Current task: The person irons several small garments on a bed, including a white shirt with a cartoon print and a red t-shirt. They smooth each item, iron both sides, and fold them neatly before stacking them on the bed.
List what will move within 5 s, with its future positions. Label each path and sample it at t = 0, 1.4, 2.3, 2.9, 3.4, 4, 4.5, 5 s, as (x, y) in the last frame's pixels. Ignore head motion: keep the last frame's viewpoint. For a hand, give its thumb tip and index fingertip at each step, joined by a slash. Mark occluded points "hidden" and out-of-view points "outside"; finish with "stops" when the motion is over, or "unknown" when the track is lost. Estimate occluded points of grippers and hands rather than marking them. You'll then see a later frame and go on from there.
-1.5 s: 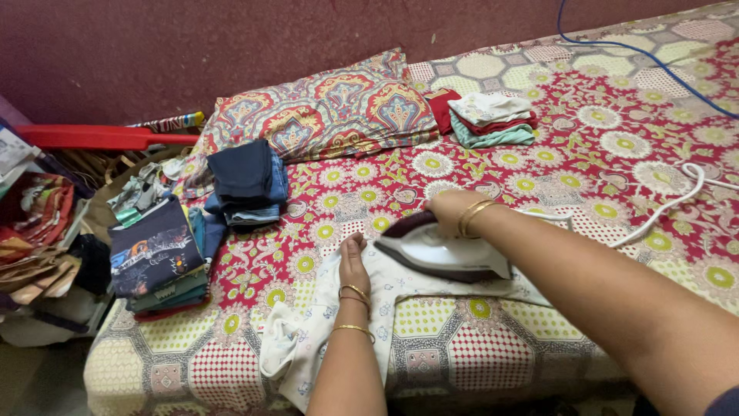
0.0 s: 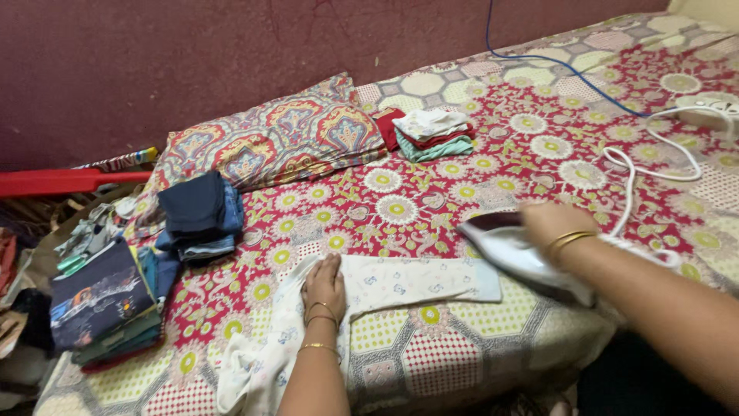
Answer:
white and maroon iron: (527, 257) (578, 223) stops
white cartoon-print shirt: (283, 341) (344, 277) (420, 237) (435, 293) (398, 182) (391, 235) (405, 271) (403, 260)
left hand: (340, 275)/(338, 257) (310, 210)/(307, 194) (271, 196)/(280, 178) (321, 278)/(309, 244) (295, 138)/(280, 111) (323, 288)/(313, 258) (333, 359)/(315, 320) (358, 306)/(323, 285)
right hand: (536, 220)/(532, 222) (405, 291)/(400, 289) (513, 194)/(515, 178) (520, 217)/(519, 213) (484, 94)/(487, 92) (499, 242)/(493, 234) (519, 291)/(511, 284) (454, 286)/(458, 253)

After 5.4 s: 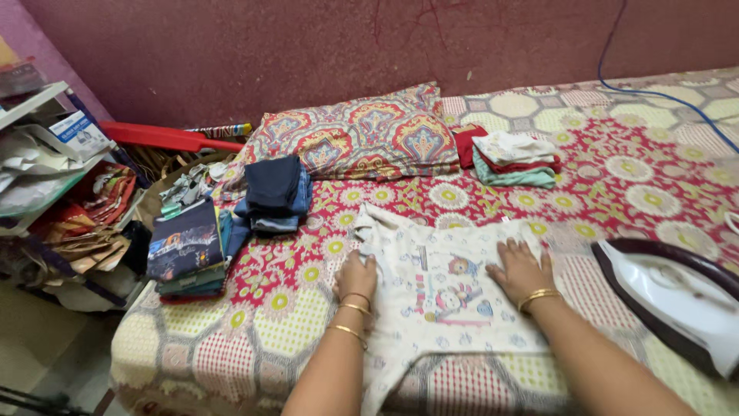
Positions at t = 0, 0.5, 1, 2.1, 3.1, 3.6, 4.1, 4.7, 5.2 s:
white and maroon iron: (676, 300) (676, 300) (676, 300) (676, 300) (676, 300) (625, 300) (468, 327) (404, 315) (398, 313)
white cartoon-print shirt: (445, 289) (450, 295) (450, 303) (462, 305) (459, 297) (455, 300) (436, 286) (463, 291) (462, 292)
left hand: (373, 260)/(358, 256) (360, 194)/(354, 181) (369, 250)/(358, 250) (421, 238)/(412, 232) (423, 350)/(384, 319) (362, 327)/(330, 309) (357, 351)/(335, 334) (360, 362)/(339, 356) (361, 365)/(344, 367)
right hand: (489, 269)/(503, 242) (501, 268)/(510, 248) (505, 271)/(513, 251) (538, 234)/(545, 232) (644, 305)/(654, 268) (625, 299)/(624, 275) (451, 332)/(445, 307) (384, 305)/(382, 294) (383, 307)/(384, 295)

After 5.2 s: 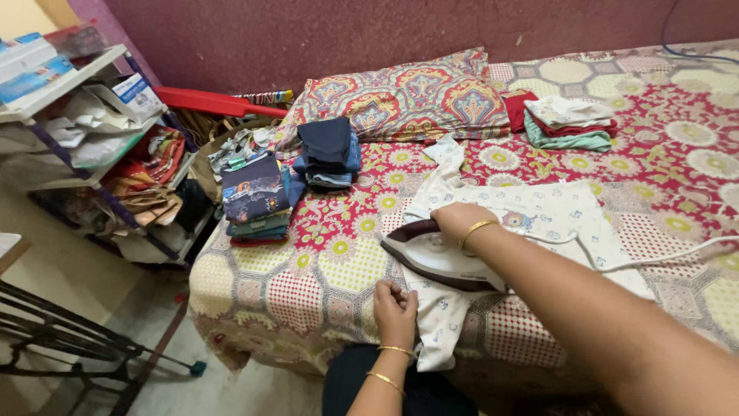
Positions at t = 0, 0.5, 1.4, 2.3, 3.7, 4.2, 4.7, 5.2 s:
white and maroon iron: (443, 257) (525, 268) (515, 290) (553, 265) (558, 270) (506, 204) (493, 236) (443, 215)
white cartoon-print shirt: (514, 229) (486, 225) (500, 240) (497, 234) stops
left hand: (416, 294)/(400, 294) (412, 294)/(409, 280) (404, 291)/(404, 274) (417, 265)/(408, 242) stops
right hand: (440, 240)/(439, 231) (528, 245)/(531, 238) (526, 281)/(528, 264) (560, 247)/(563, 233) (561, 234)/(558, 227) (507, 180)/(502, 170) (493, 208)/(493, 201) (442, 192)/(451, 183)

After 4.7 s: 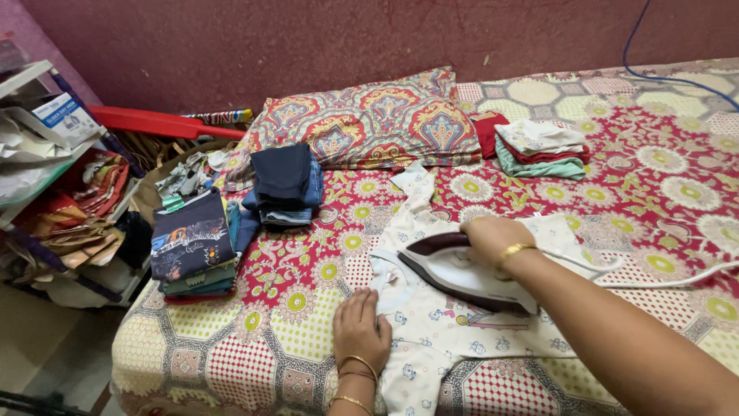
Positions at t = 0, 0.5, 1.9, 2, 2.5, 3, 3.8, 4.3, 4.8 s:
white and maroon iron: (466, 273) (415, 250) (551, 244) (518, 241) (542, 234) (513, 238) (549, 317) (488, 318) (666, 289)
white cartoon-print shirt: (462, 310) (462, 310) (462, 310) (462, 310) (462, 310) (462, 310) (475, 295) (474, 285) (485, 297)
left hand: (381, 316)/(372, 293) (382, 316)/(374, 291) (376, 315)/(369, 292) (376, 317)/(369, 292) (377, 318)/(369, 294) (379, 317)/(371, 294) (377, 328)/(342, 305) (379, 331)/(356, 308) (371, 331)/(353, 312)
right hand: (466, 252)/(465, 243) (411, 231)/(420, 220) (565, 226)/(560, 212) (532, 220)/(519, 207) (558, 210)/(545, 198) (528, 218)/(517, 203) (578, 328)/(567, 311) (520, 316)/(520, 309) (738, 267)/(737, 257)

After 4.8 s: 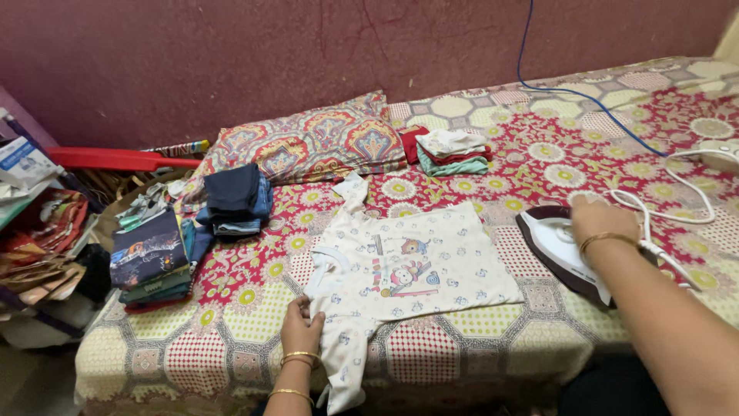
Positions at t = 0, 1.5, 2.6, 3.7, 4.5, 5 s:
white cartoon-print shirt: (404, 266) (404, 273) (406, 248) (392, 245) stops
left hand: (322, 315)/(306, 301) (261, 225)/(263, 192) (359, 231)/(366, 234) (320, 241)/(306, 240) unknown
right hand: (580, 216)/(581, 209) (545, 188)/(538, 181) (447, 226)/(449, 219) (446, 236)/(452, 215) (465, 262)/(470, 255) (482, 267)/(499, 250)

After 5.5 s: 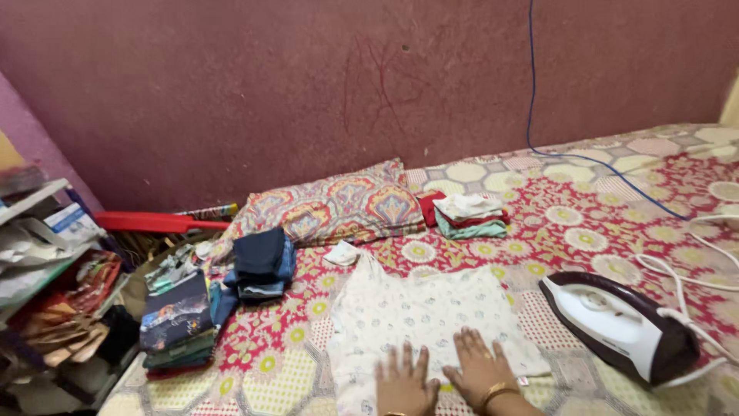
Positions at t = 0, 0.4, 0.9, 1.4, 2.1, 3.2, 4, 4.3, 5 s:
white and maroon iron: (615, 324) (615, 324) (553, 332) (434, 364) (460, 362) (413, 367) (525, 379) (440, 355) (380, 309)
white cartoon-print shirt: (421, 326) (421, 326) (424, 336) (405, 323) (393, 326) (401, 319) (399, 331) stops
left hand: (437, 378)/(422, 349) (422, 395)/(395, 363) (351, 406)/(331, 407) (351, 415)/outside outside (351, 414)/outside (356, 374)/(340, 352) (357, 376)/(338, 354) (354, 383)/(336, 361)
right hand: (454, 370)/(466, 339) (561, 334)/(579, 307) (543, 326)/(557, 307) (416, 347)/(422, 332) (431, 335)/(431, 331) (400, 349)/(398, 342) (513, 365)/(515, 348) (433, 323)/(432, 319) (372, 280)/(375, 277)

